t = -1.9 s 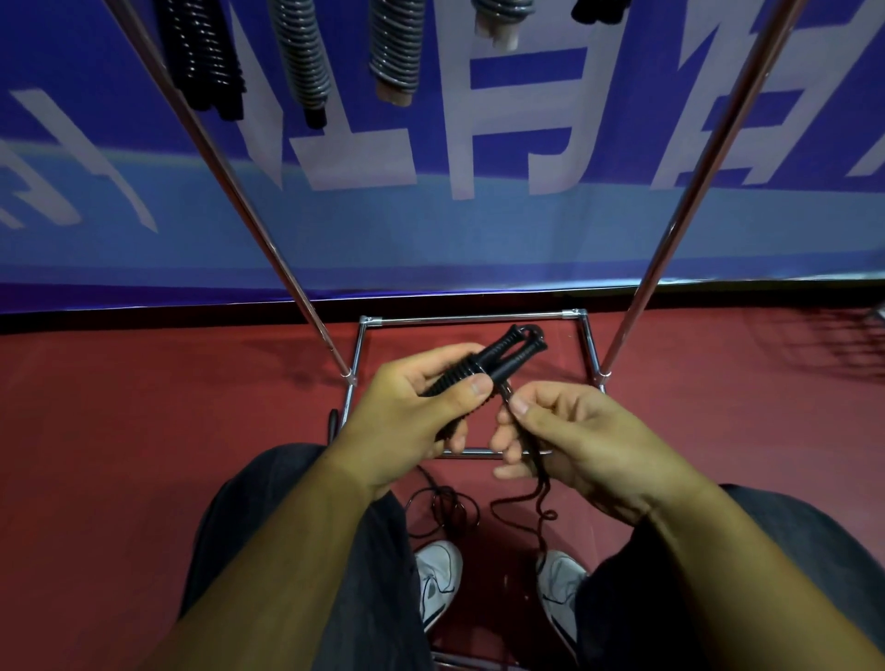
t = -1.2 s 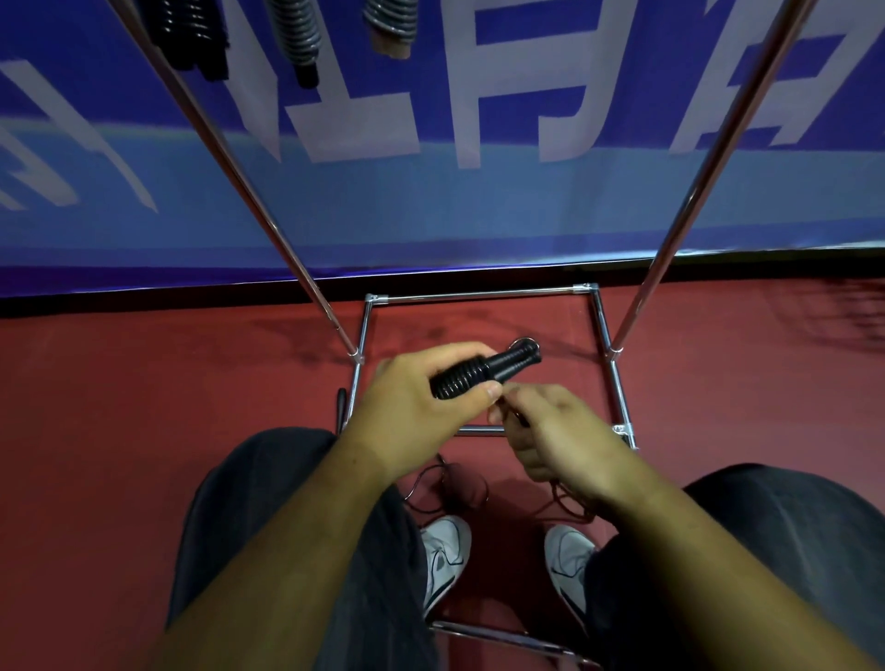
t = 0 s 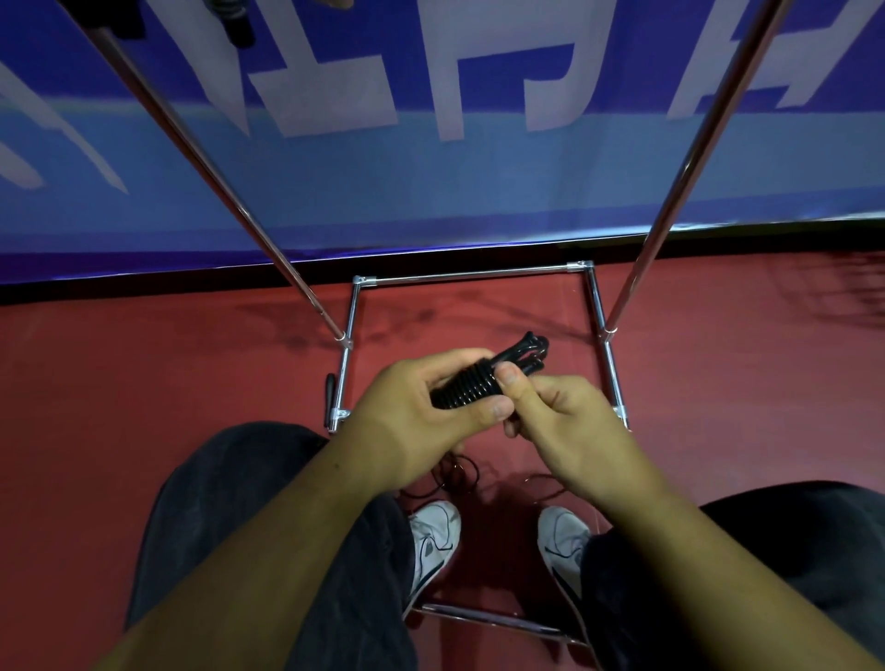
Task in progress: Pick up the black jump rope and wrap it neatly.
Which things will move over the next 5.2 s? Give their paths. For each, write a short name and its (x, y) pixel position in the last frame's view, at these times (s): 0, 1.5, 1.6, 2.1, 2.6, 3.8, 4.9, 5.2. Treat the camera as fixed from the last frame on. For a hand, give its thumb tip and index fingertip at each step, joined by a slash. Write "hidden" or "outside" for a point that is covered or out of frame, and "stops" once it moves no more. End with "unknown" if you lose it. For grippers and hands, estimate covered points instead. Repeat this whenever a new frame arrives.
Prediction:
black jump rope: (477, 385) (510, 388) (504, 381) (507, 382) (519, 385) (516, 392) (494, 368) (492, 367)
left hand: (507, 401)/(517, 364) (527, 392)/(544, 360) (525, 395)/(538, 359) (529, 396)/(531, 347) (526, 365)/(530, 319) (540, 412)/(535, 367) (510, 359)/(518, 338) (517, 368)/(525, 341)
right hand: (503, 367)/(511, 434) (542, 360)/(545, 431) (539, 363)/(535, 429) (543, 347)/(546, 427) (544, 356)/(562, 407) (537, 358)/(560, 439) (538, 373)/(520, 405) (531, 386)/(527, 415)

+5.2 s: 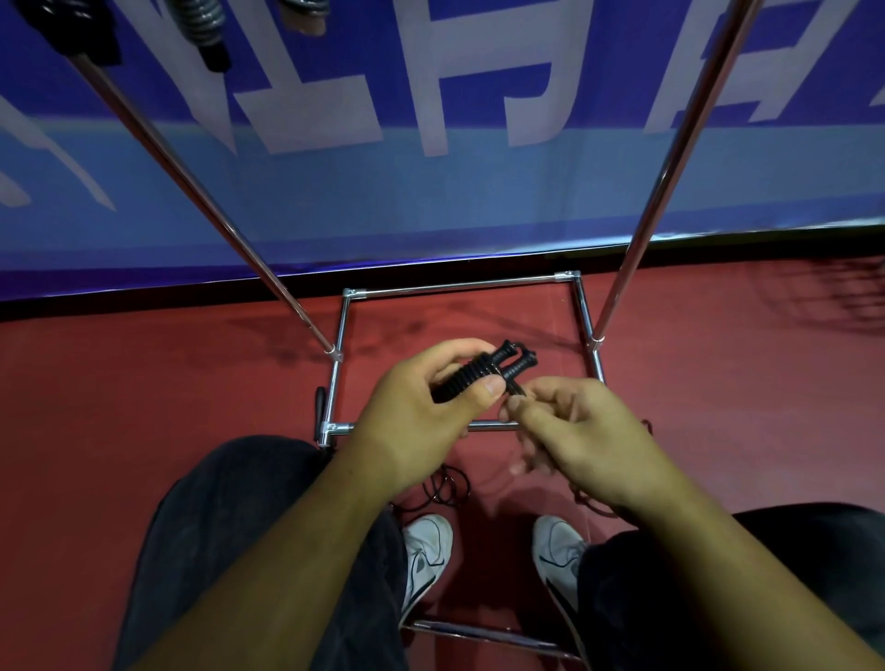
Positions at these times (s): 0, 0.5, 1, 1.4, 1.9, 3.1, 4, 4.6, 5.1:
black jump rope: (470, 380) (505, 394) (497, 412) (479, 397) (480, 408) (481, 419) (474, 398) (491, 396) (485, 439)
left hand: (495, 381)/(502, 354) (524, 407)/(522, 377) (513, 382)/(533, 339) (499, 362)/(522, 345) (499, 374)/(524, 353) (473, 335)/(534, 366) (481, 347)/(516, 326) (528, 410)/(527, 359) (500, 368)/(533, 423)
right hand: (509, 398)/(505, 427) (525, 345)/(522, 420) (531, 367)/(527, 415) (515, 370)/(510, 415) (521, 395)/(529, 438) (526, 370)/(493, 382) (522, 388)/(513, 415) (524, 363)/(546, 429) (522, 377)/(523, 414)

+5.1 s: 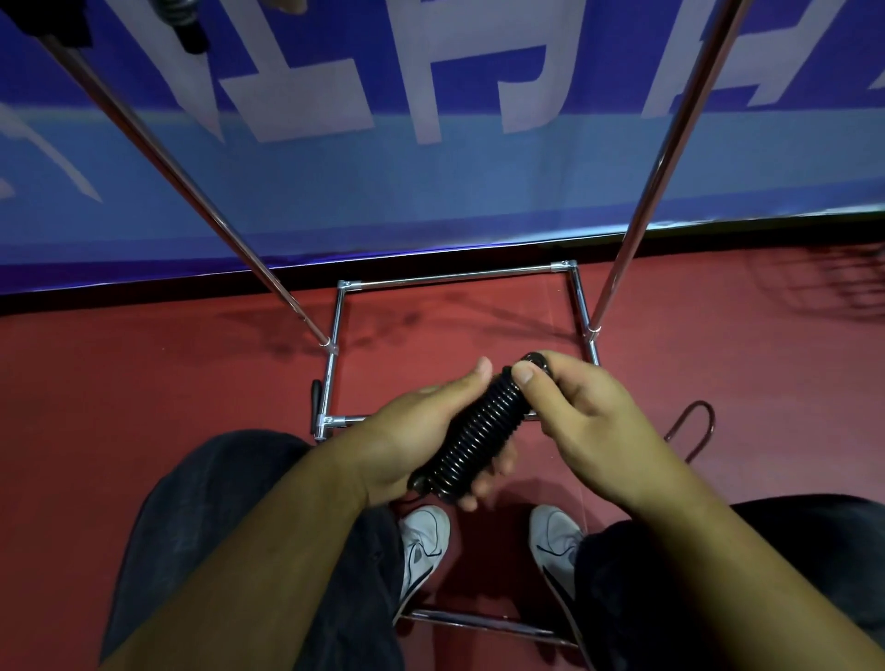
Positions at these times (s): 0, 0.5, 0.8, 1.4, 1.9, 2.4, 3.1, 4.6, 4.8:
black jump rope: (478, 432) (488, 392) (488, 382) (492, 393) (490, 397) (485, 395) (500, 386) (497, 395) (481, 404)
left hand: (493, 360)/(527, 415) (495, 362)/(521, 334) (500, 362)/(518, 331) (496, 365)/(515, 349) (516, 412)/(523, 353) (512, 413)/(528, 358) (499, 396)/(520, 355) (520, 403)/(531, 353) (489, 342)/(523, 334)
right hand: (515, 369)/(517, 407) (517, 360)/(487, 375) (515, 360)/(496, 387) (510, 393)/(512, 430) (498, 375)/(517, 446) (510, 375)/(519, 432) (524, 350)/(542, 428) (522, 367)/(536, 429) (523, 366)/(531, 417)

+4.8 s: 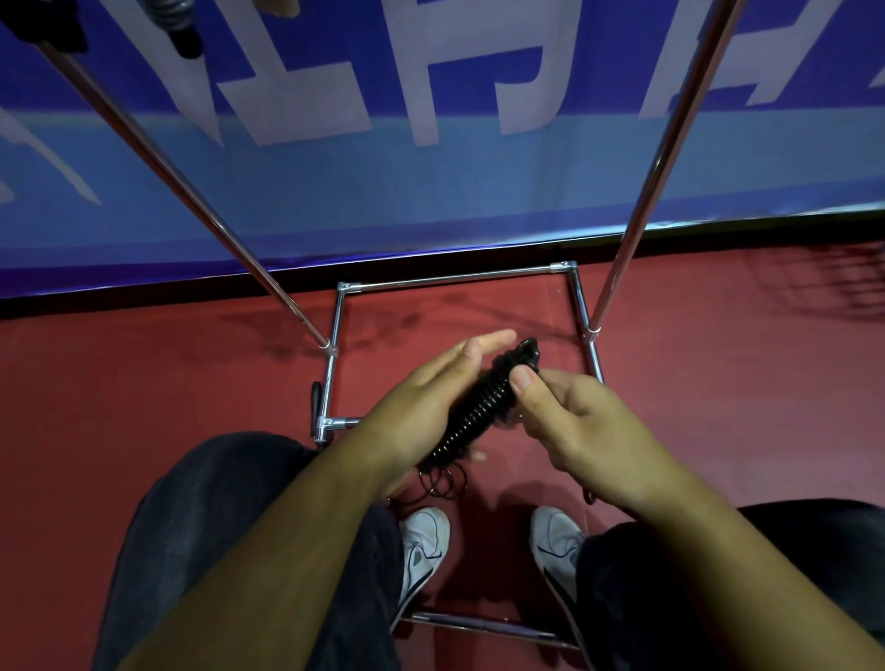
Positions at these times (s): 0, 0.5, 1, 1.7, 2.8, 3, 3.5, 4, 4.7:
black jump rope: (477, 407) (483, 375) (494, 399) (479, 430) (474, 411) (480, 416) (493, 406) (492, 397) (500, 398)
left hand: (484, 344)/(519, 336) (496, 369)/(504, 345) (521, 424)/(531, 367) (505, 370)/(536, 380) (486, 346)/(511, 358) (497, 361)/(517, 362) (510, 375)/(525, 376) (519, 391)/(526, 379) (512, 370)/(527, 365)
right hand: (519, 368)/(527, 419) (506, 372)/(505, 429) (508, 379)/(545, 445) (499, 399)/(499, 434) (539, 360)/(532, 334) (540, 375)/(541, 387) (526, 401)/(542, 413) (527, 377)/(526, 421) (539, 368)/(504, 351)

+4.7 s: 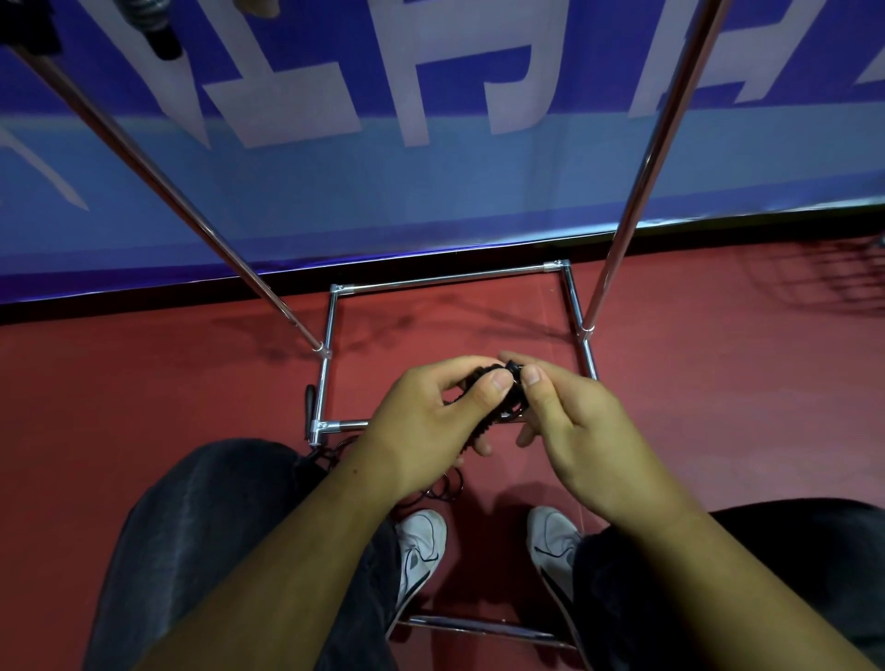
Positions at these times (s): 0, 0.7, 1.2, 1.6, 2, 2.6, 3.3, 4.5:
black jump rope: (491, 401) (491, 382) (481, 382) (467, 404) (477, 376) (490, 389) (490, 387) (490, 380)
left hand: (502, 372)/(518, 367) (502, 364)/(511, 355) (490, 358)/(503, 354) (484, 346)/(508, 352) (493, 356)/(502, 344) (501, 357)/(513, 349) (507, 352)/(526, 344) (513, 362)/(528, 349)
right hand: (529, 370)/(494, 353) (531, 362)/(500, 357) (525, 383)/(495, 345) (526, 368)/(530, 364) (518, 368)/(522, 374) (531, 367)/(520, 351) (528, 363)/(526, 352) (537, 361)/(526, 359)

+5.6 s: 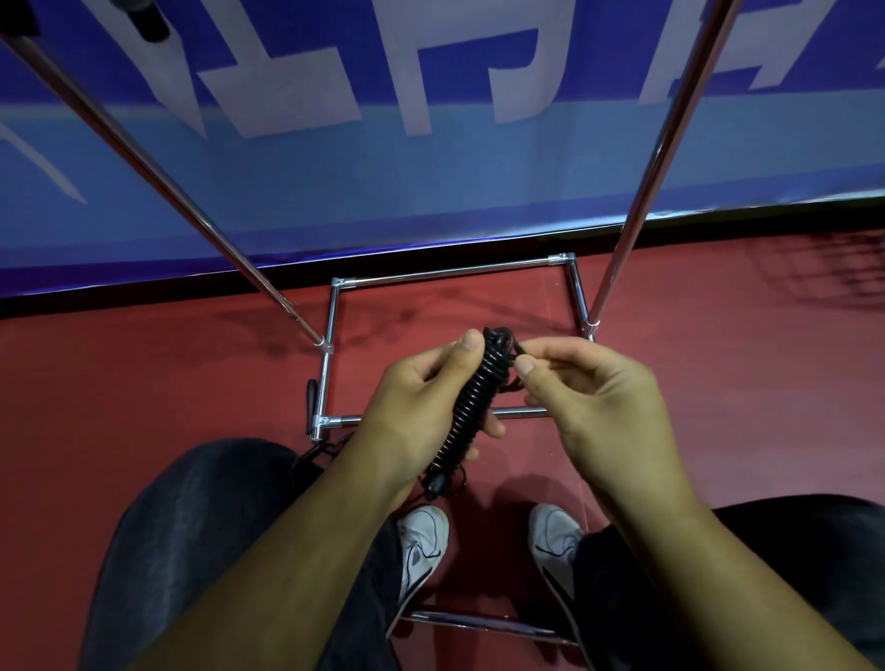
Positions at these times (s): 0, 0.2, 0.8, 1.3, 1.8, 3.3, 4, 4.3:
black jump rope: (466, 411) (466, 414) (480, 390) (474, 415) (469, 430) (435, 466) (440, 479) (447, 483)
left hand: (478, 333)/(510, 356) (483, 339)/(509, 361) (495, 358)/(510, 353) (492, 352)/(512, 358) (495, 363)/(512, 390) (482, 401)/(484, 456) (499, 413)/(496, 468) (496, 412)/(506, 467)
right hand: (519, 364)/(516, 354) (519, 366)/(512, 357) (523, 354)/(506, 373) (524, 357)/(526, 352) (515, 382)/(512, 381) (483, 400)/(489, 413) (477, 395)/(502, 438) (487, 363)/(495, 422)

